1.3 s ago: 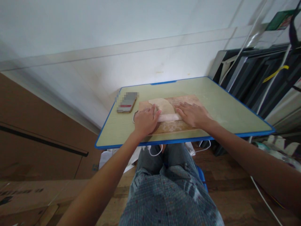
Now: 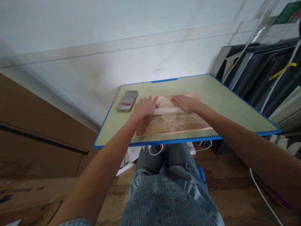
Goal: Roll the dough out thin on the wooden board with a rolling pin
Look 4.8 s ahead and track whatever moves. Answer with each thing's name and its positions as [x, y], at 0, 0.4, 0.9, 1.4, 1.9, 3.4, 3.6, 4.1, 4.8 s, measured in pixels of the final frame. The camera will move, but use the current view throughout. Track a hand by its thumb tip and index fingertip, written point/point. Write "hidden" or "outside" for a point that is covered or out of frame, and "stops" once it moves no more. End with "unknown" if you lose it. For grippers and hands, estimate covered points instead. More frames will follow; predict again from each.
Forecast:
pale wooden rolling pin: [167, 110] [168, 116] [169, 120] [165, 109] [164, 113] [162, 102] [162, 102] [163, 107] [163, 109]
flattened sheet of dough: [166, 108] [165, 108] [165, 109] [162, 104] [163, 104] [162, 101] stops
wooden board with metal handle: [172, 114] [172, 114] [172, 114] [170, 109] [171, 108] stops
left hand: [155, 103]/[154, 98] [160, 108]/[154, 102] [160, 116]/[156, 108] [156, 99]/[151, 103] [157, 108]/[152, 105] unknown
right hand: [171, 99]/[169, 100] [174, 107]/[171, 102] [176, 113]/[173, 105] [168, 99]/[166, 96] [170, 107]/[169, 99] [169, 87]/[171, 89] [166, 90]/[167, 87] [170, 99]/[169, 96] [169, 110]/[175, 104]

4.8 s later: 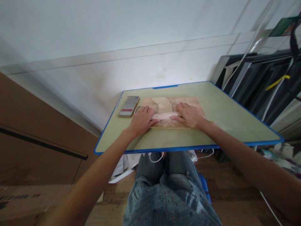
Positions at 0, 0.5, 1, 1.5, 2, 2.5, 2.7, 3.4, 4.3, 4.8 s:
pale wooden rolling pin: [165, 116] [165, 116] [168, 125] [168, 115] [170, 122] [168, 117] [168, 118] [167, 115] [166, 117] [166, 125]
flattened sheet of dough: [164, 108] [164, 108] [165, 115] [166, 116] [166, 116] [166, 116] [165, 115] stops
wooden board with metal handle: [172, 112] [172, 112] [171, 120] [172, 121] [174, 121] [171, 119] stops
left hand: [159, 121]/[151, 114] [160, 121]/[151, 116] [162, 130]/[153, 124] [160, 114]/[155, 114] [163, 117]/[155, 113] [159, 113]/[157, 111] [159, 114]/[157, 110] [159, 109]/[156, 109] [157, 108]/[155, 109] [159, 121]/[152, 118]
right hand: [170, 117]/[176, 111] [170, 117]/[174, 112] [174, 127]/[179, 120] [173, 111]/[174, 106] [176, 121]/[174, 113] [171, 109]/[170, 104] [173, 111]/[170, 107] [171, 107]/[170, 104] [169, 107]/[168, 104] [171, 124]/[173, 113]

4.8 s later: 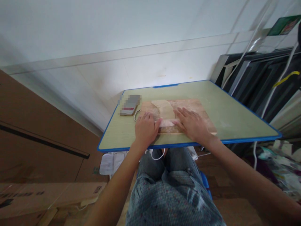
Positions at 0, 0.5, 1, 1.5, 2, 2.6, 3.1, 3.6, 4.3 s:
pale wooden rolling pin: [167, 122] [165, 116] [168, 127] [168, 113] [169, 114] [171, 121] [169, 117] [168, 116] [170, 120]
left hand: [160, 119]/[154, 116] [159, 109]/[153, 110] [160, 130]/[157, 120] [160, 116]/[157, 113] [160, 108]/[155, 115] [162, 115]/[155, 123] unknown
right hand: [172, 122]/[174, 111] [166, 108]/[167, 103] [175, 128]/[173, 116] [177, 116]/[179, 113] [174, 112]/[180, 110] [176, 118]/[182, 118] [172, 111]/[176, 112] [170, 107]/[170, 107] [173, 114]/[173, 114]

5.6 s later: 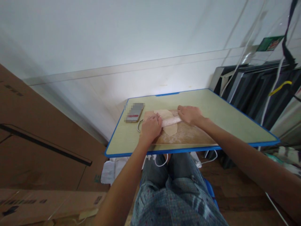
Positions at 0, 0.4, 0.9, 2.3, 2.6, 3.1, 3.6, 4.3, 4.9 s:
pale wooden rolling pin: [171, 121] [172, 123] [175, 128] [172, 122] [172, 123] [174, 129] [175, 130] [173, 123] [174, 123]
left hand: [160, 118]/[158, 114] [162, 118]/[158, 115] [167, 127]/[159, 120] [161, 119]/[163, 114] [163, 120]/[164, 115] [167, 124]/[162, 117] [166, 123]/[162, 121] [162, 120]/[159, 121] [162, 119]/[158, 123]
right hand: [178, 110]/[179, 111] [180, 114]/[179, 115] [184, 124]/[182, 121] [178, 114]/[179, 117] [179, 116]/[180, 118] [182, 127]/[183, 127] [183, 133]/[183, 127] [180, 117]/[179, 115] [179, 113]/[178, 114]

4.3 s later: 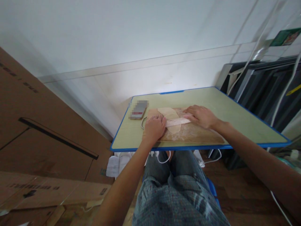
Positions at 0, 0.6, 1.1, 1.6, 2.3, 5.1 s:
right hand: [183, 116]/[183, 114] [182, 112]/[181, 113] [188, 115]/[187, 117] [188, 115]/[188, 118] [188, 115]/[188, 119] [185, 112]/[186, 112]

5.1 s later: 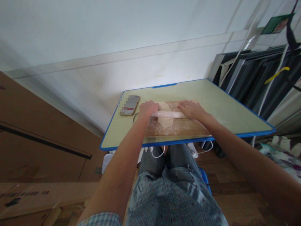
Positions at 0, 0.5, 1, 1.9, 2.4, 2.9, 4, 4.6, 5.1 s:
pale wooden rolling pin: [168, 114] [168, 116] [169, 119] [169, 125] [166, 115] [165, 117] [165, 115] [166, 118] [165, 120]

